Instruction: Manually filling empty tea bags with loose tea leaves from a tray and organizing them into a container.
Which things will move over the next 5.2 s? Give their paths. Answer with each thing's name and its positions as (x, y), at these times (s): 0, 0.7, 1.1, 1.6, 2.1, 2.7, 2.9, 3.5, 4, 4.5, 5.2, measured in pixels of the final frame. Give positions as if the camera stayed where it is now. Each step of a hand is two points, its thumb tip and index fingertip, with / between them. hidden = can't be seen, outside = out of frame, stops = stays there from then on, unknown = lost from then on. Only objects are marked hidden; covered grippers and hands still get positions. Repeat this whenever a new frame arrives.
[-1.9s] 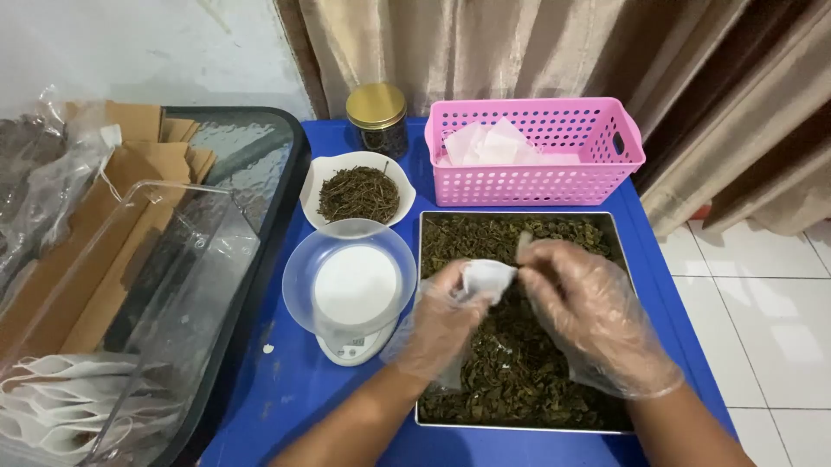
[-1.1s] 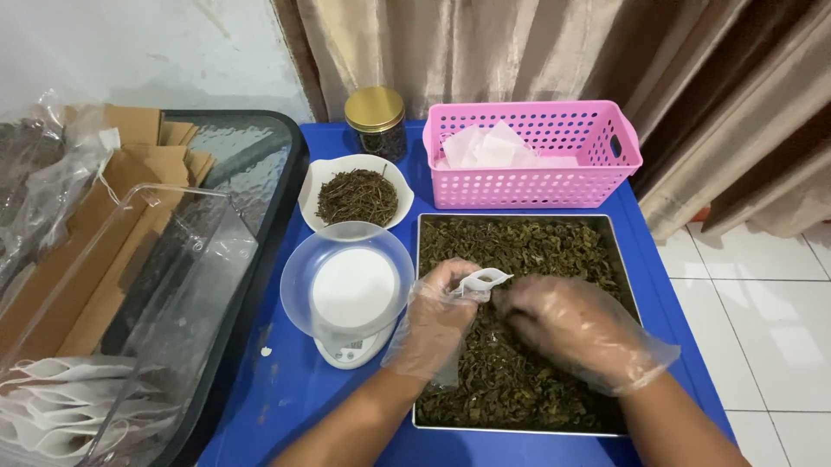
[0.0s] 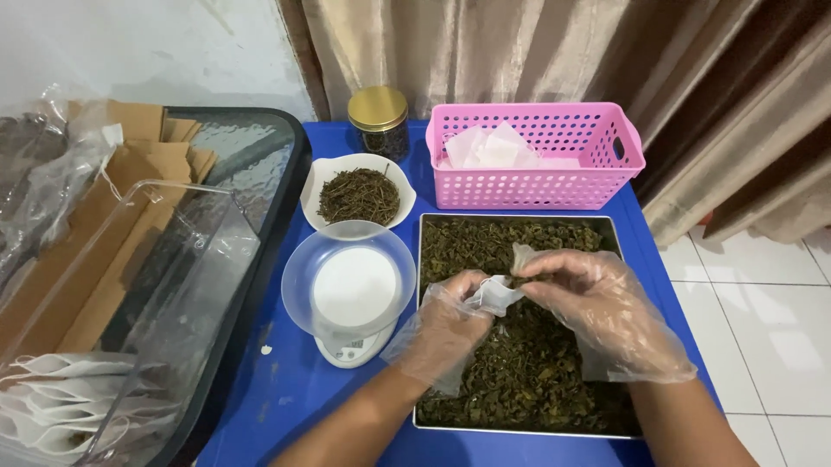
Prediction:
white tea bag: (495, 294) (496, 298) (496, 299) (498, 292) (492, 293) (500, 298) (496, 305) (497, 309) (496, 292) (495, 289) (525, 275)
left hand: (491, 313)/(498, 294) (489, 316)/(501, 296) (490, 313)/(502, 293) (487, 312)/(495, 293) (496, 303)/(500, 283) (486, 297)/(493, 278) (484, 291)/(493, 278) (495, 294)/(496, 284) (500, 316)/(499, 289) (503, 315)/(498, 284) (517, 337)/(516, 314)
right hand: (527, 294)/(518, 271) (526, 287)/(517, 266) (526, 286)/(517, 276) (529, 283)/(510, 273) (507, 297)/(493, 287) (517, 288)/(502, 288) (527, 306)/(506, 308) (503, 307)/(504, 315) (499, 312)/(499, 301) (500, 307)/(496, 289) (544, 271)/(543, 262)

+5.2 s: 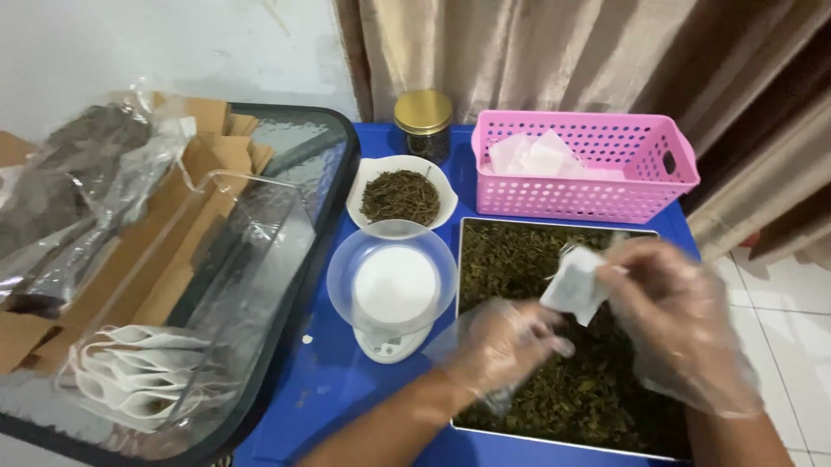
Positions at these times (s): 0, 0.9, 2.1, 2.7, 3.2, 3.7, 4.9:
white tea bag: (575, 284) (387, 288) (387, 288) (387, 288) (387, 288) (387, 288) (305, 239)
left hand: (565, 346)/(564, 322) (506, 426)/(519, 389) (506, 341)/(541, 337) (531, 340)/(541, 319) (539, 361)/(542, 360) (537, 361)/(540, 354) (504, 322)/(501, 298)
right hand: (601, 281)/(600, 273) (515, 316)/(528, 334) (538, 342)/(532, 347) (558, 322)/(547, 326) (544, 348)/(515, 326) (407, 258)/(435, 271) (288, 195)/(277, 252)

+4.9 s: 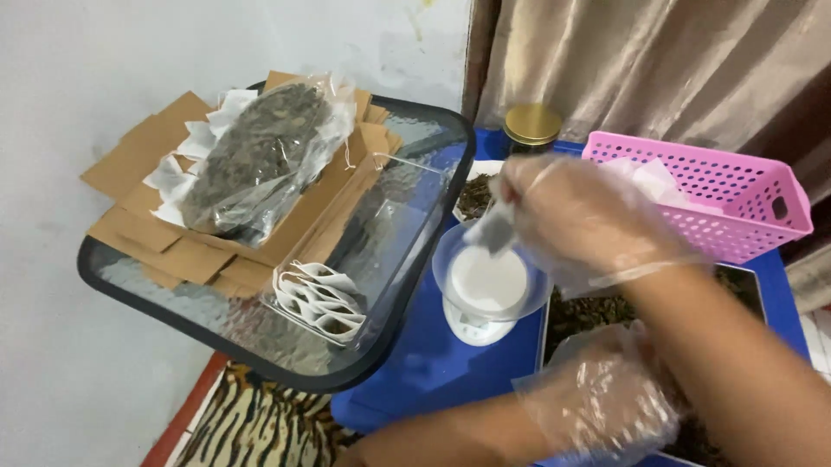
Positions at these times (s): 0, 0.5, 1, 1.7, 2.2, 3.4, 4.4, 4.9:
white tea bag: (492, 224) (348, 224) (322, 271) (338, 277) (337, 278) (316, 274) hidden hidden
left hand: (628, 329)/(631, 307) (413, 362)/(312, 325) (377, 335)/(263, 286) (376, 334)/(270, 282) (374, 335)/(268, 285) (379, 341)/(265, 284) (364, 374)/(322, 346) (625, 456)/(633, 417)
right hand: (508, 188)/(501, 230) (369, 183)/(346, 179) (346, 269)/(340, 284) (350, 260)/(347, 285) (334, 251)/(338, 260) (354, 273)/(356, 284) (594, 289)/(561, 248) (725, 447)/(720, 437)

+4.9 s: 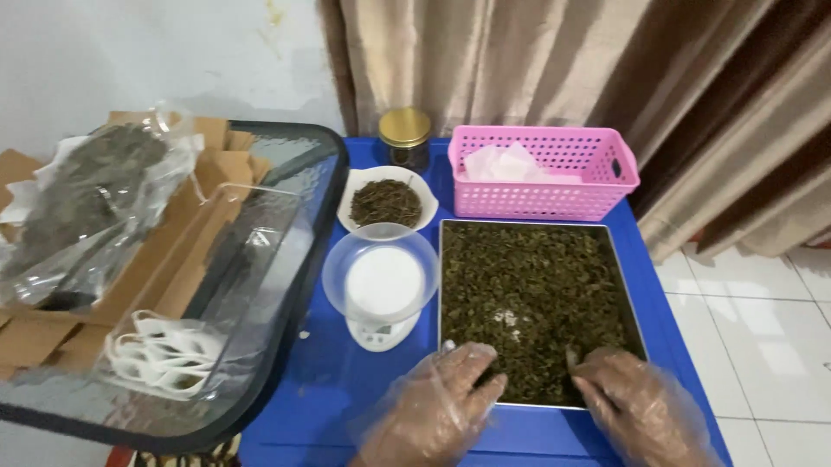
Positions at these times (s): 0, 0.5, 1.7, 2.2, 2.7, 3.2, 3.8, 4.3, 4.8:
white tea bag: hidden hidden hidden hidden hidden (532, 121) (540, 243) (528, 276) (523, 275)
left hand: (492, 423)/(498, 383) (520, 443)/(509, 394) (555, 398)/(550, 344) (534, 231)/(525, 242) (506, 150)/(499, 153) (539, 133)/(538, 121) (544, 263)/(542, 252) (518, 280)/(521, 279) (511, 288)/(518, 283)
right hand: (575, 384)/(572, 376) (584, 404)/(590, 409) (565, 380)/(555, 317) (556, 235)/(569, 239) (503, 162)/(510, 153) (541, 133)/(541, 128) (561, 257)/(559, 258) (533, 281)/(525, 289) (524, 282)/(524, 293)

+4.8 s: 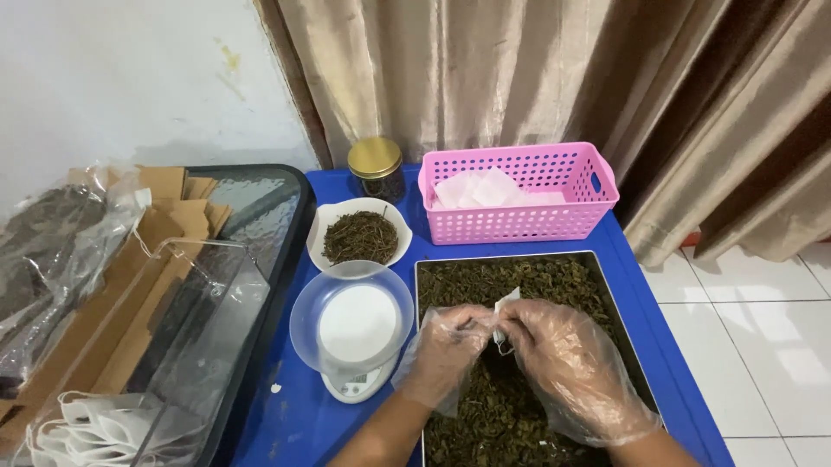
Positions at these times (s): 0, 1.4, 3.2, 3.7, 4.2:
white tea bag: (504, 311) (481, 330) (489, 343) (482, 328) (484, 328)
left hand: (493, 325)/(500, 319) (476, 319)/(485, 326) (501, 352)/(497, 345) (501, 337)/(494, 337) (507, 339)/(497, 340)
right hand: (503, 320)/(504, 333) (500, 339)/(492, 327) (506, 336)/(486, 325) (523, 393)/(514, 363) (552, 366)/(533, 380)

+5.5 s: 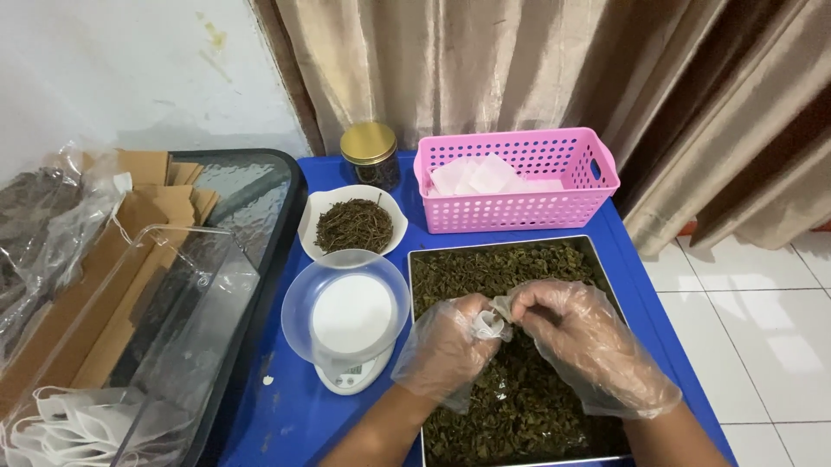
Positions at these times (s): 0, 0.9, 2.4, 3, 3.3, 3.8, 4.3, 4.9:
white tea bag: (490, 323) (486, 326) (488, 320) (472, 304) (479, 310) (486, 319) (475, 306) (468, 301)
left hand: (504, 331)/(498, 320) (499, 331)/(497, 321) (501, 330)/(497, 312) (487, 312)/(486, 299) (489, 320)/(491, 304) (492, 328)/(496, 312) (496, 317)/(488, 300) (488, 307)/(482, 297)
right hand: (514, 314)/(510, 325) (506, 317)/(502, 323) (505, 328)/(495, 315) (529, 352)/(514, 352) (523, 318)/(512, 306) (512, 312)/(506, 300) (523, 325)/(507, 321) (507, 332)/(488, 330)

